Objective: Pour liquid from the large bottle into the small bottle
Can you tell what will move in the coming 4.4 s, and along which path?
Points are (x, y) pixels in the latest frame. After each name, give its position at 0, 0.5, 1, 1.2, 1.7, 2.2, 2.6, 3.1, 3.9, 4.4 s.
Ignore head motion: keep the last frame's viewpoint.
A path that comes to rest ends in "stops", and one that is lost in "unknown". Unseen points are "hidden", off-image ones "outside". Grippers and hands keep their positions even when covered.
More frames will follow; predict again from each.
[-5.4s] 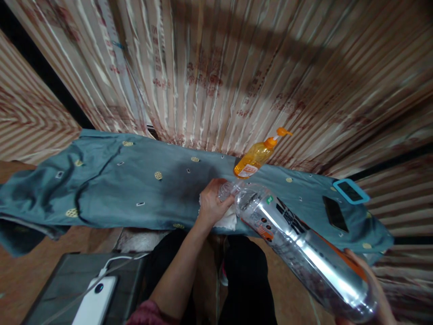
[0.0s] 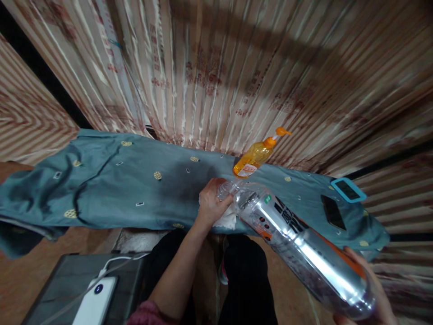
large clear plastic bottle with silver label: hidden (298, 248) (298, 248) (297, 247) (297, 246) (292, 245) (290, 244) (294, 247) (296, 248) (298, 249)

